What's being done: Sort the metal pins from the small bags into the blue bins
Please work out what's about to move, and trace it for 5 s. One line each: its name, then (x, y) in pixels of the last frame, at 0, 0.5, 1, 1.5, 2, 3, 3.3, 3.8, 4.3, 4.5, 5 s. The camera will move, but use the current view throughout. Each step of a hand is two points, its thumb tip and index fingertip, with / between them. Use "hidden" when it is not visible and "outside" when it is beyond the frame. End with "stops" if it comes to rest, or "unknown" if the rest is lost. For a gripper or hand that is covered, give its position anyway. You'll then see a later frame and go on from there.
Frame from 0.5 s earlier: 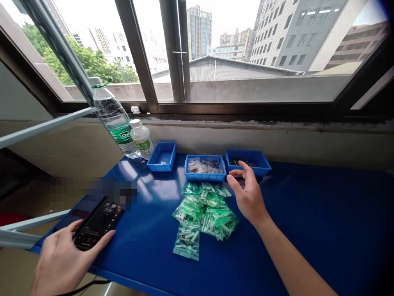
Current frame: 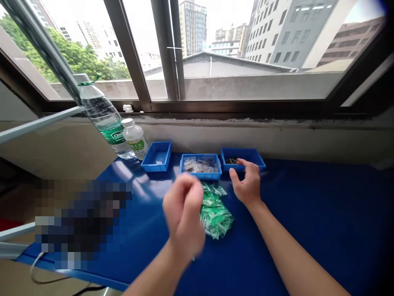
small green bag of metal pins: hidden hidden hidden hidden hidden hidden hidden hidden (208, 187) (210, 182) (210, 171)
left hand: (191, 185)/(194, 198) (186, 162)/(185, 162) (190, 163)/(187, 154) (197, 173)/(192, 159) (196, 172)/(192, 160) (197, 171)/(192, 160) (193, 166)/(193, 160) (194, 169)/(191, 158) (192, 168)/(192, 161) (196, 170)/(196, 164) (209, 170)/(205, 173)
right hand: (233, 169)/(237, 160) (220, 178)/(218, 169) (215, 178)/(217, 172) (217, 178)/(218, 171) (216, 179)/(216, 170) (216, 180)/(217, 170) (219, 177)/(222, 166) (206, 193)/(207, 183) (211, 189)/(214, 194) (217, 180)/(218, 186) (216, 162)/(217, 168)

